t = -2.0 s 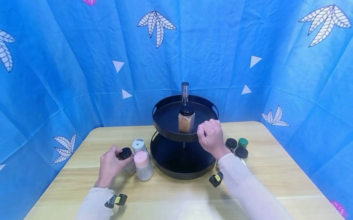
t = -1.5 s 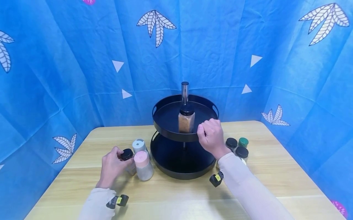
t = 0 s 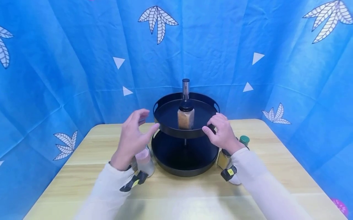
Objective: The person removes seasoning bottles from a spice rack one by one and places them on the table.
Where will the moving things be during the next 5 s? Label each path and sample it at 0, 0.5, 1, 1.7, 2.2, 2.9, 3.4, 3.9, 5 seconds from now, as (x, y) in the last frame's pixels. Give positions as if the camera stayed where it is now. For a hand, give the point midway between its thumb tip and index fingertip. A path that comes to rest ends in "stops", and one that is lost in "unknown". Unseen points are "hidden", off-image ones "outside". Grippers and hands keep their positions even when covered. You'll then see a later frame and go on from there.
square jar of tan seasoning with black lid: (186, 117) (178, 114) (177, 115) (178, 114) (178, 114) (176, 114) (176, 113) (174, 111) (167, 107)
left hand: (150, 118) (174, 109) (176, 109) (177, 109) (177, 108) (176, 106) (175, 104) (173, 103) (165, 98)
right hand: (203, 128) (192, 133) stops

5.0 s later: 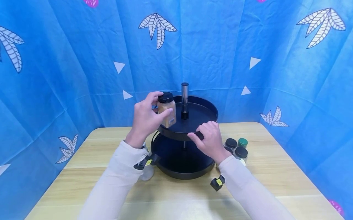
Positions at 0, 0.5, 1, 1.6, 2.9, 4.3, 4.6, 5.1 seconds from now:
square jar of tan seasoning with black lid: (167, 110) (162, 110) (159, 111) (155, 112) (147, 116) (138, 126) (137, 128) (135, 130)
left hand: (165, 101) (159, 101) (156, 102) (152, 104) (143, 108) (133, 118) (132, 120) (131, 124)

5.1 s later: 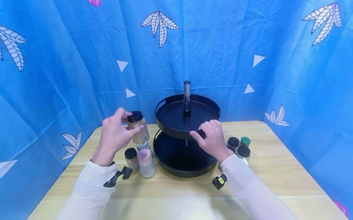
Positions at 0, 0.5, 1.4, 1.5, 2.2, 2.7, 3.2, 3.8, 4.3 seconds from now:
square jar of tan seasoning with black lid: (138, 128) (140, 132) (145, 140) (146, 141) (150, 147) (153, 150) (155, 154) (157, 159) (158, 163)
left hand: (133, 122) (135, 127) (142, 134) (142, 135) (148, 139) (153, 142) (156, 146) (158, 152) (159, 157)

